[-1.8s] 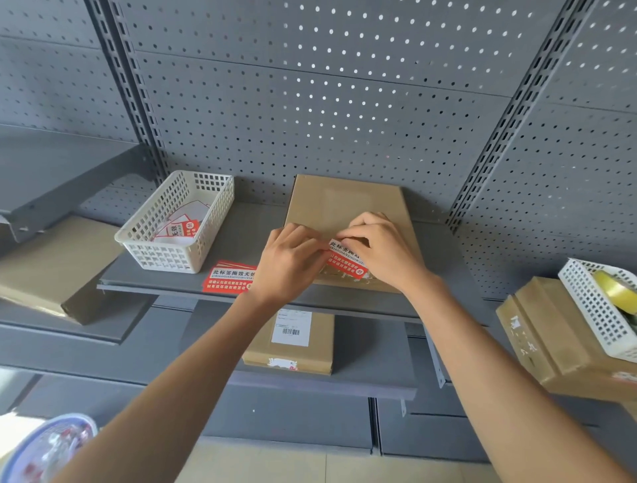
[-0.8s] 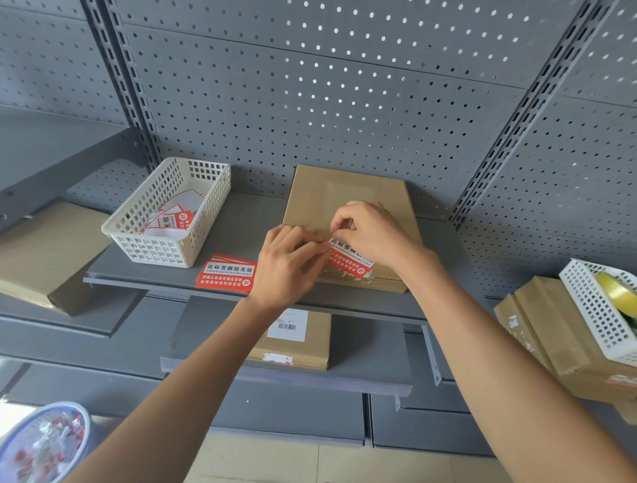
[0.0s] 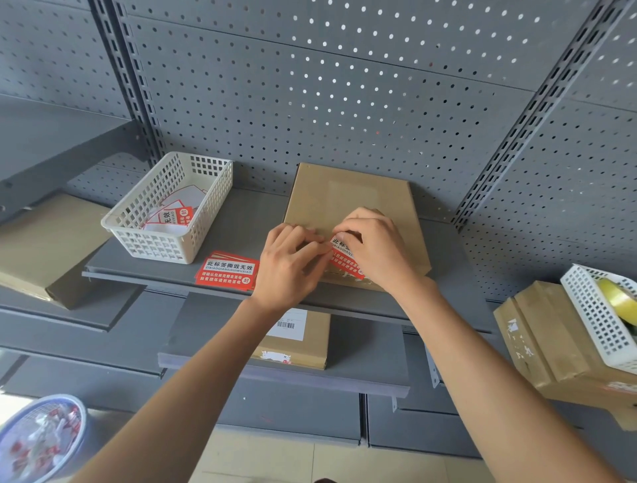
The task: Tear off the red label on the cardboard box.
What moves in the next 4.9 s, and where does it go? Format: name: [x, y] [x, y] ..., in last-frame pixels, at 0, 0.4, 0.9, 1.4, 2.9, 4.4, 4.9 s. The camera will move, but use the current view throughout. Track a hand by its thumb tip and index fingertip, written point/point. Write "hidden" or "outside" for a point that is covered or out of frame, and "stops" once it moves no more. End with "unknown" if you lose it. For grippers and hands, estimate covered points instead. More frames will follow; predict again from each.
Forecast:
left hand: [328, 250]/[323, 245] [328, 250]/[322, 246] [328, 249]/[323, 246] [329, 249]/[323, 245] [333, 242]/[331, 240] [345, 240]/[342, 240] [346, 241]/[345, 233]
right hand: [340, 233]/[335, 234] [340, 233]/[335, 237] [340, 233]/[337, 238] [341, 237]/[338, 238] [348, 237]/[343, 224] [362, 251]/[367, 244] [360, 251]/[364, 255]

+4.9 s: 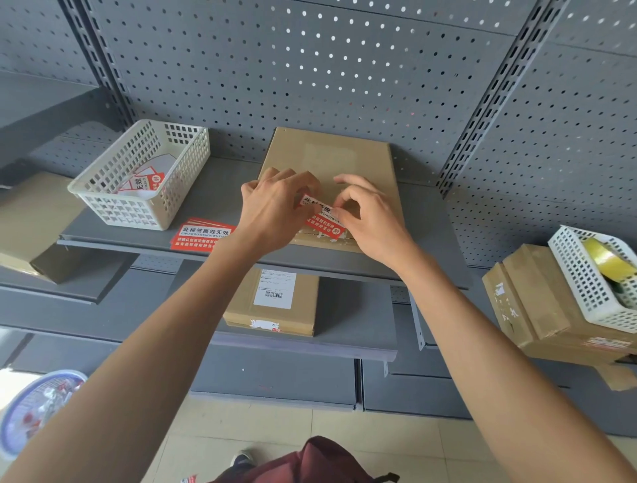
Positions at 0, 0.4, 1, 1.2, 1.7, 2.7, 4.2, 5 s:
left hand: [318, 200]/[317, 192] [318, 200]/[314, 202] [316, 202]/[314, 201] [316, 202]/[314, 200] [315, 203]/[315, 200] [303, 211]/[300, 204] [293, 222]/[292, 223] [297, 221]/[295, 220]
right hand: [333, 210]/[337, 214] [341, 211]/[348, 197] [343, 216]/[349, 218] [346, 218]/[351, 212] [350, 221]/[354, 225] [323, 209]/[324, 212] [317, 218]/[313, 206] [330, 217]/[328, 208]

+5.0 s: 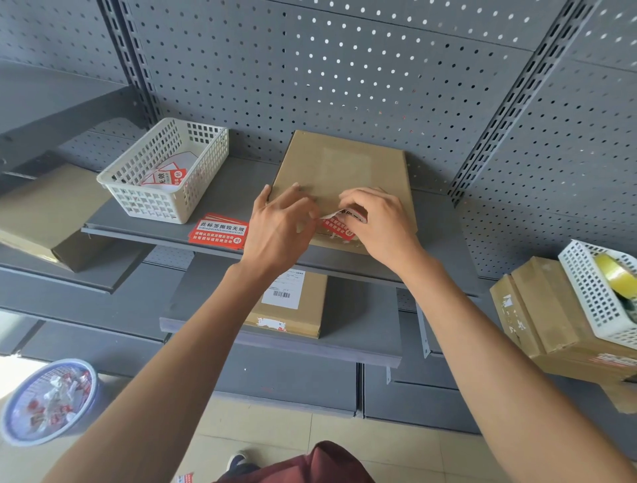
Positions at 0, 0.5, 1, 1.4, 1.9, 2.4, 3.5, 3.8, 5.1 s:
red and white seal label: [337, 225] [338, 226] [339, 226] [338, 228] [337, 222] [335, 225] [340, 229] [336, 229] [339, 243]
left hand: [312, 220]/[310, 220] [318, 217]/[319, 209] [318, 217]/[318, 209] [320, 219]/[318, 213] [320, 220]/[320, 214] [314, 229]/[315, 221] [320, 225]/[319, 202] [319, 225]/[318, 221] [311, 249]/[311, 244]
right hand: [345, 219]/[343, 210] [345, 219]/[346, 216] [348, 219]/[348, 201] [349, 221]/[352, 221] [332, 224]/[336, 223] [332, 227]/[334, 226] [345, 230]/[348, 230] [346, 234]/[347, 234] [356, 245]/[357, 245]

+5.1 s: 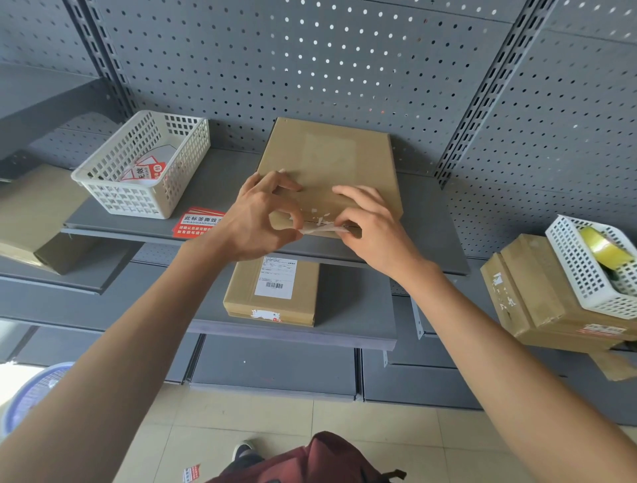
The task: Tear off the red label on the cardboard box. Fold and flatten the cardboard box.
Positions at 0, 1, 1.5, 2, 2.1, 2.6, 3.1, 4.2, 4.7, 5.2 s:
red and white seal label: [324, 229] [315, 218] [324, 224] [322, 232] [322, 232] [325, 223] [329, 164] [326, 155] [325, 156] [324, 143]
flat brown cardboard box: [330, 173] [330, 173] [330, 173] [327, 177] [327, 177] [328, 174] [329, 151] [328, 146] [329, 146] [331, 138]
left hand: [297, 237]/[297, 232] [295, 220]/[292, 224] [299, 217]/[297, 220] [298, 227]/[296, 224] [298, 227]/[294, 224] [302, 217]/[301, 216] [304, 155]/[306, 166] [302, 139]/[302, 164] [303, 143]/[298, 165] [308, 115]/[278, 133]
right hand: [342, 231]/[343, 230] [346, 226]/[348, 206] [359, 225]/[353, 233] [350, 234]/[346, 247] [349, 234]/[345, 247] [354, 224]/[350, 237] [359, 169]/[355, 185] [356, 155]/[355, 170] [355, 157]/[358, 171] [348, 121]/[370, 110]

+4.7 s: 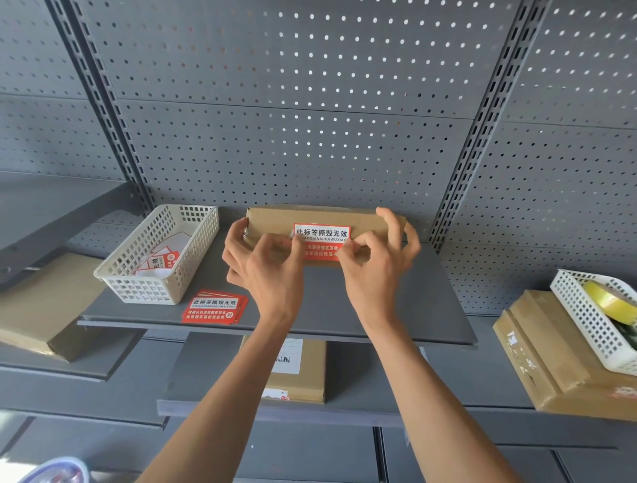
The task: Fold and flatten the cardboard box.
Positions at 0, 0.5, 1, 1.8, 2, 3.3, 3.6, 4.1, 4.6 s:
left hand: [301, 233]/[298, 252] [304, 211]/[278, 226] [317, 212]/[279, 223] [291, 211]/[279, 223] [293, 209]/[280, 222] [305, 229]/[281, 224] [315, 229]/[283, 225] [302, 233]/[281, 225] [318, 241]/[281, 223]
right hand: [349, 241]/[352, 253] [340, 213]/[358, 201] [326, 212]/[359, 204] [356, 216]/[358, 204] [349, 209]/[357, 204] [353, 219]/[362, 206] [330, 223]/[360, 207] [352, 227]/[362, 203] [334, 237]/[360, 203]

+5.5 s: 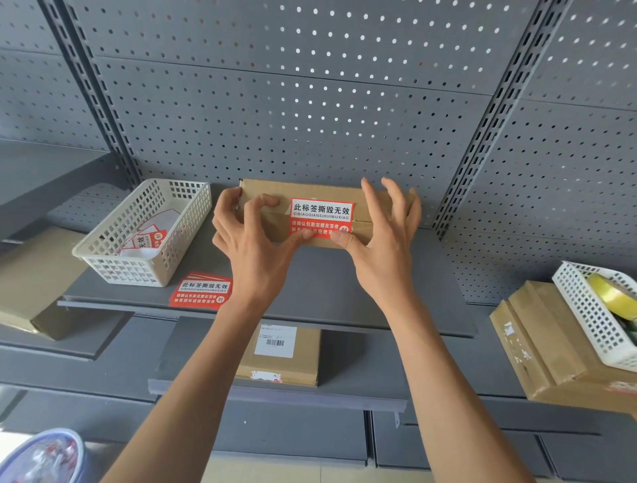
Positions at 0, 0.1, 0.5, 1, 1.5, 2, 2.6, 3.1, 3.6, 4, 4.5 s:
left hand: [313, 230]/[277, 204] [308, 230]/[278, 204] [300, 226]/[278, 207] [299, 191]/[274, 208] [288, 191]/[274, 208] [297, 222]/[274, 207] [321, 245]/[276, 212] [306, 239]/[276, 211] [294, 224]/[275, 212] [314, 205]/[274, 213] [295, 197]/[273, 213]
right hand: [334, 228]/[365, 182] [339, 229]/[365, 182] [354, 224]/[363, 189] [344, 196]/[363, 188] [355, 195]/[363, 186] [347, 218]/[362, 186] [320, 243]/[354, 186] [338, 238]/[358, 186] [345, 229]/[354, 190] [328, 205]/[362, 195] [345, 201]/[364, 196]

